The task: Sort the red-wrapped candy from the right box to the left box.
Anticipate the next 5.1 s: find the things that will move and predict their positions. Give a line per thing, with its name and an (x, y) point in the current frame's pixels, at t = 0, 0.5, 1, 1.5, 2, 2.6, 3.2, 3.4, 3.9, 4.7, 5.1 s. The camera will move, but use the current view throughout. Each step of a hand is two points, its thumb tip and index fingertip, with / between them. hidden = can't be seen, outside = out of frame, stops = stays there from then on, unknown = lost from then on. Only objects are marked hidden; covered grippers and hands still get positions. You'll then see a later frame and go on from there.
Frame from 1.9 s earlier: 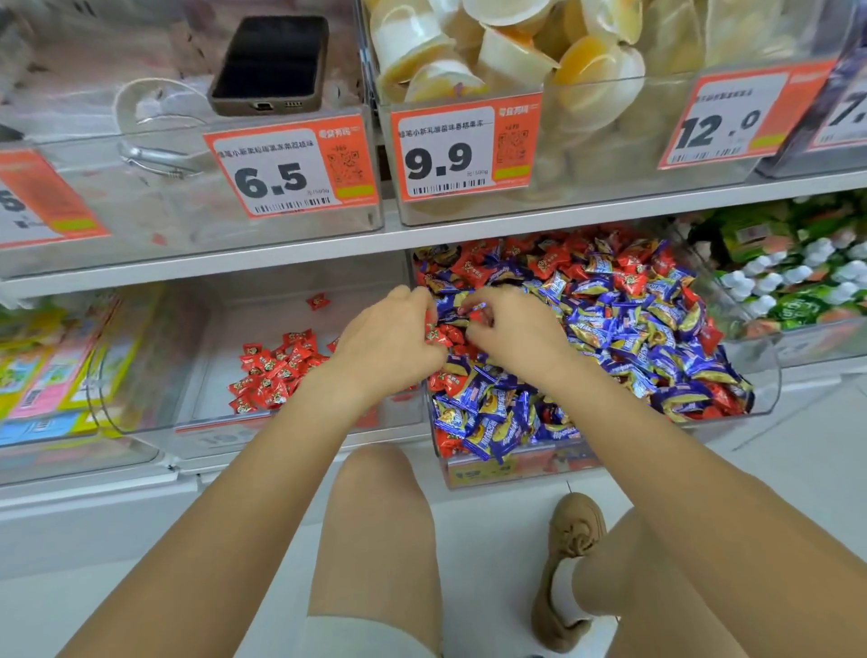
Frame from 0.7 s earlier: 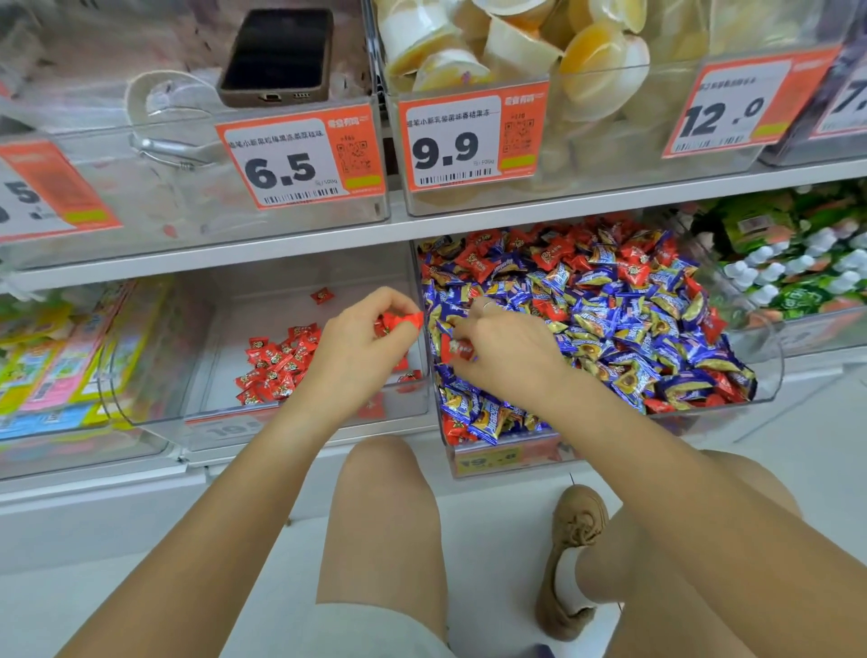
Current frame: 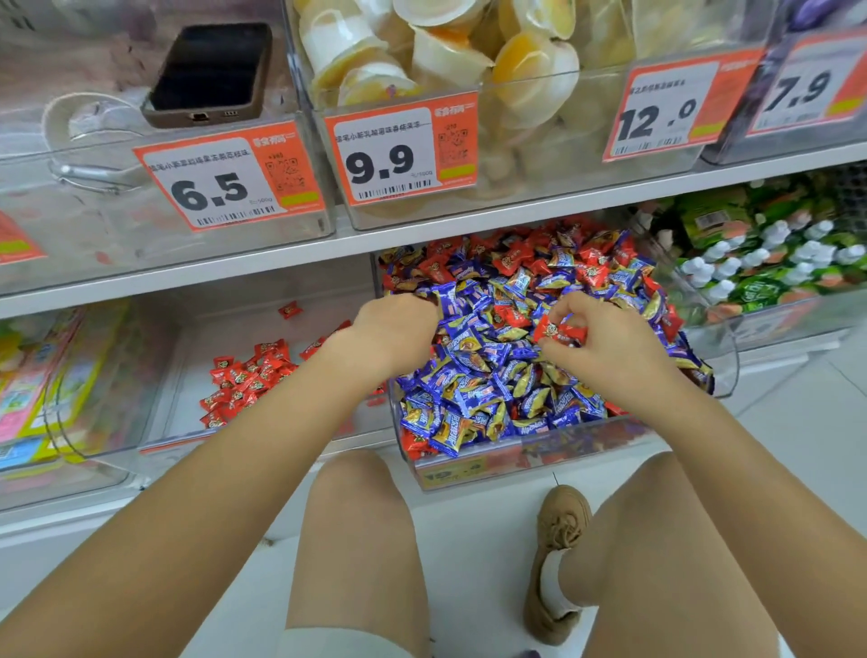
handful of red-wrapped candies: (400, 340) (430, 349) (433, 354) (471, 284) (536, 268) (548, 274) (541, 276) (536, 273) (548, 277) (451, 297) (385, 305)
handful of red-wrapped candies: (559, 330) (561, 322) (626, 290) (579, 282) (595, 283) (625, 289) (603, 275) (596, 271) (595, 290) (567, 298) (495, 303)
left hand: (421, 336)/(420, 331) (428, 344)/(437, 341) (437, 351)/(442, 351) (489, 287)/(495, 265) (546, 270)/(531, 256) (538, 276)/(549, 254) (543, 282)/(546, 268) (551, 273)/(539, 259) (563, 290)/(553, 273) (481, 275)/(465, 275) (403, 280)/(384, 316)
right hand: (537, 341)/(544, 323) (540, 325)/(541, 309) (604, 283)/(602, 295) (570, 285)/(578, 250) (582, 286)/(592, 269) (608, 285)/(618, 258) (589, 277)/(611, 262) (585, 268)/(600, 237) (589, 291)/(583, 263) (544, 291)/(553, 278) (467, 288)/(474, 284)

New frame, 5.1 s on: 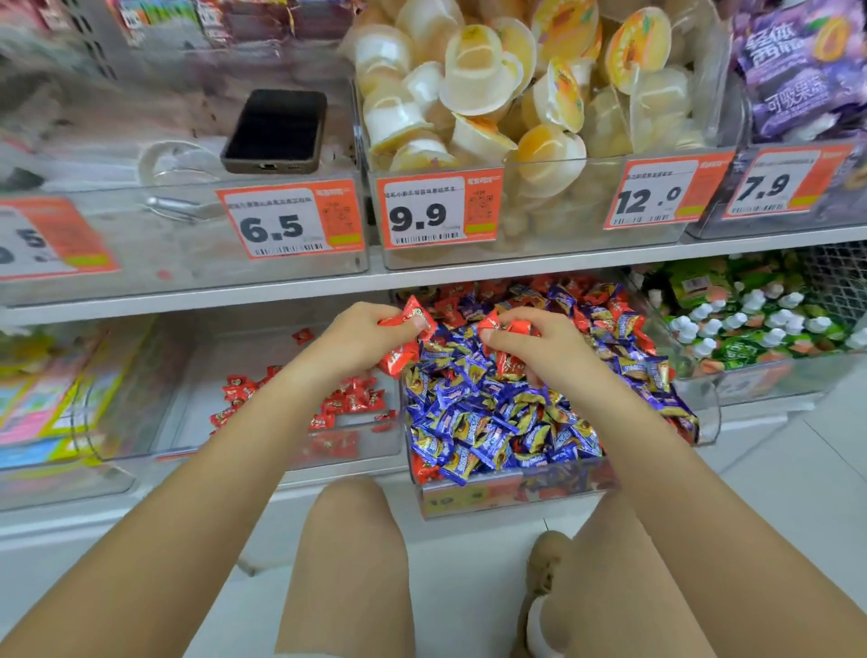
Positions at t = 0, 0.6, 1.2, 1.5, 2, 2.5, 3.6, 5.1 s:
handful of red-wrapped candies: (405, 336) (276, 366) hidden hidden hidden hidden hidden hidden
handful of red-wrapped candies: (505, 342) (344, 358) hidden hidden hidden hidden hidden hidden
handful of red-wrapped candies: hidden hidden hidden hidden hidden hidden (624, 396) (643, 363)
left hand: (423, 316)/(402, 346) (292, 344)/(296, 363) (295, 352)/(299, 359) (399, 382)/(412, 381) (563, 429)/(566, 397) (665, 429)/(657, 412) (591, 403)/(590, 398) (649, 340)/(642, 345)
right hand: (482, 327)/(487, 324) (310, 341)/(324, 348) (389, 332)/(381, 337) (555, 365)/(537, 364) (703, 436)/(691, 411) (722, 424)/(710, 400) (664, 407)/(633, 406) (663, 303)/(634, 361)

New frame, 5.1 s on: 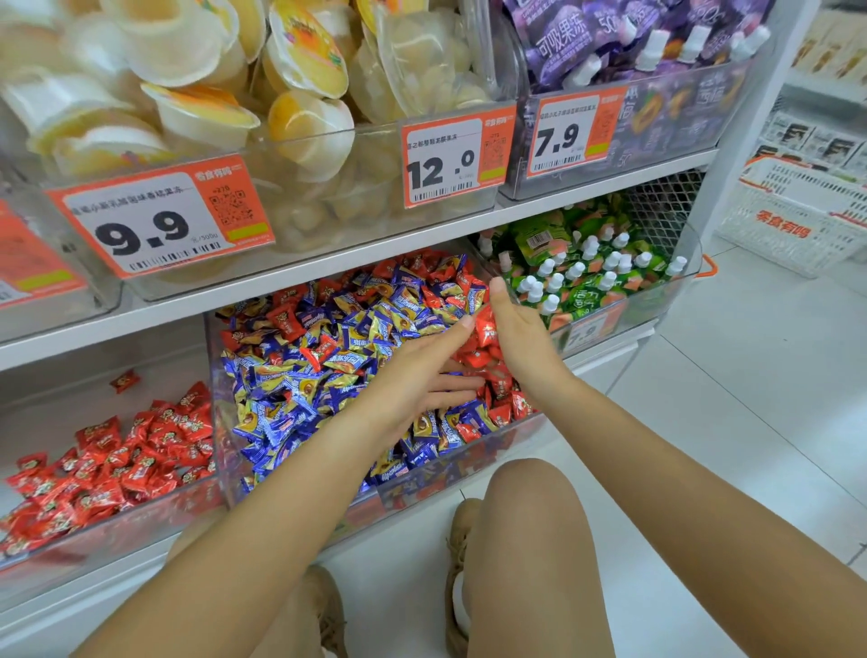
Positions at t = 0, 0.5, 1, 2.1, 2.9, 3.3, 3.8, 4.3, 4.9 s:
handful of red-wrapped candies: (481, 342) (453, 347) (444, 344) (416, 366) (416, 362) (352, 342) (364, 369) (374, 380) (387, 391)
handful of red-wrapped candies: hidden hidden hidden hidden hidden (453, 353) (530, 354) (478, 404) (473, 391)
left hand: (476, 321)/(475, 324) (440, 321)/(462, 327) (439, 309)/(442, 311) (430, 366)/(427, 347) (432, 359)/(430, 343) (367, 335)/(375, 324) (381, 363)/(385, 349) (390, 375)/(396, 360) (399, 389)/(396, 368)
right hand: (489, 275)/(476, 340) (462, 298)/(431, 317) (461, 277)/(442, 295) (465, 388)/(475, 404) (473, 334)/(496, 379) (440, 317)/(428, 332) (520, 378)/(511, 381) (457, 436)/(462, 423) (462, 411)/(463, 367)

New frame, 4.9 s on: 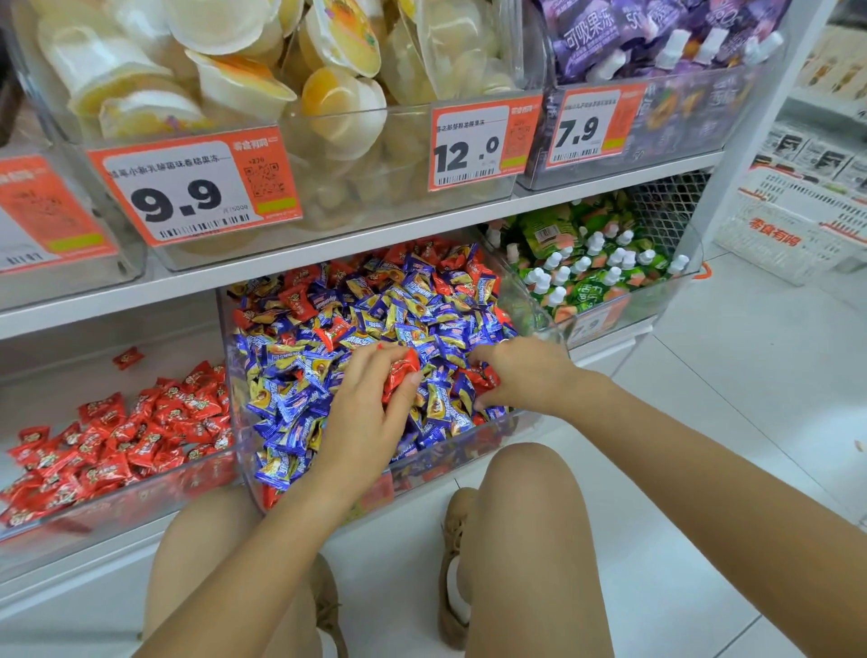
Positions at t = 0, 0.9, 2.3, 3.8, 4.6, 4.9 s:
handful of red-wrapped candies: (401, 372) (401, 371) (49, 419) hidden hidden hidden
handful of red-wrapped candies: (481, 377) (463, 369) (160, 385) hidden hidden hidden
handful of red-wrapped candies: hidden hidden hidden hidden (492, 370) (481, 388)
left hand: (414, 370)/(410, 350) (414, 370)/(412, 347) (79, 396)/(96, 419) (452, 389)/(457, 374) (422, 394)/(434, 392) (421, 395)/(431, 391)
right hand: (470, 396)/(471, 353) (458, 383)/(472, 367) (113, 400)/(149, 398) (471, 402)/(481, 371) (489, 387)/(485, 356) (465, 402)/(475, 360)

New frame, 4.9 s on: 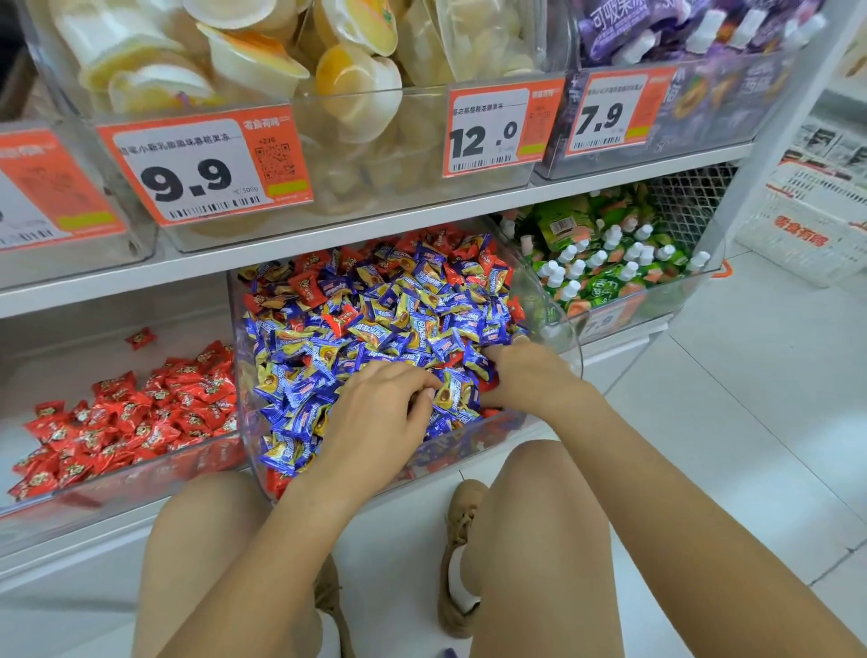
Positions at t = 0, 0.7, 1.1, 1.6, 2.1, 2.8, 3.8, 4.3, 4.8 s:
handful of red-wrapped candies: (489, 381) (502, 372) (499, 373) (522, 320) (515, 333) (525, 341) (438, 352) (472, 367) (462, 372)
handful of red-wrapped candies: hidden hidden hidden hidden hidden hidden (367, 357) (339, 355) (345, 361)
left hand: (428, 386)/(438, 382) (422, 388)/(433, 385) (425, 388)/(436, 384) (454, 387)/(483, 365) (453, 339)/(453, 335) (469, 338)/(479, 326) (411, 355)/(404, 345) (379, 344)/(360, 339) (392, 348)/(373, 350)
right hand: (472, 394)/(485, 353) (501, 381)/(499, 373) (492, 387)/(503, 387) (504, 326)/(507, 327) (491, 330)/(507, 351) (504, 349)/(505, 340) (407, 319)/(414, 317) (444, 379)/(447, 364) (440, 382)/(457, 361)

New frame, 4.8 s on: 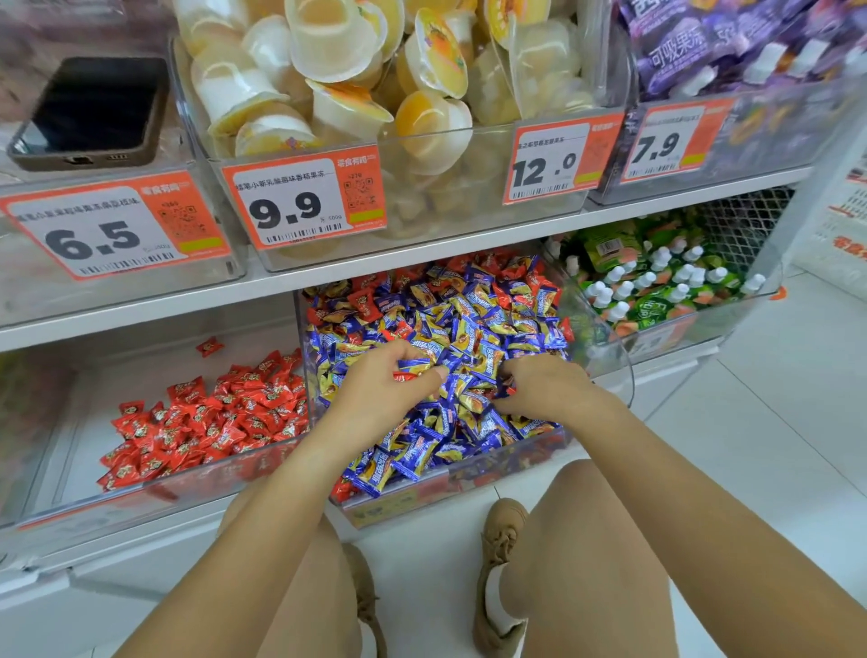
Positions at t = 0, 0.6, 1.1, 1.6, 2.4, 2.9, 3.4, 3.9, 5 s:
handful of red-wrapped candies: (509, 389) (568, 360) (601, 352) (590, 370) (474, 353) (479, 353) (498, 339) (488, 352) (510, 347)
handful of red-wrapped candies: (405, 374) (432, 378) (479, 374) (456, 360) (418, 336) (409, 340) (414, 345) (421, 350) (422, 339)
left hand: (449, 364)/(431, 365) (472, 370)/(451, 366) (499, 368)/(501, 362) (508, 365)/(471, 342) (428, 317)/(429, 332) (407, 317)/(422, 338) (409, 315)/(401, 320) (431, 352)/(424, 312) (431, 345)/(421, 333)
right hand: (488, 398)/(504, 378) (539, 356)/(551, 375) (564, 336)/(568, 357) (554, 346)/(562, 373) (484, 351)/(466, 325) (473, 355)/(471, 333) (488, 340)/(486, 321) (475, 352)/(474, 336) (495, 344)/(494, 334)

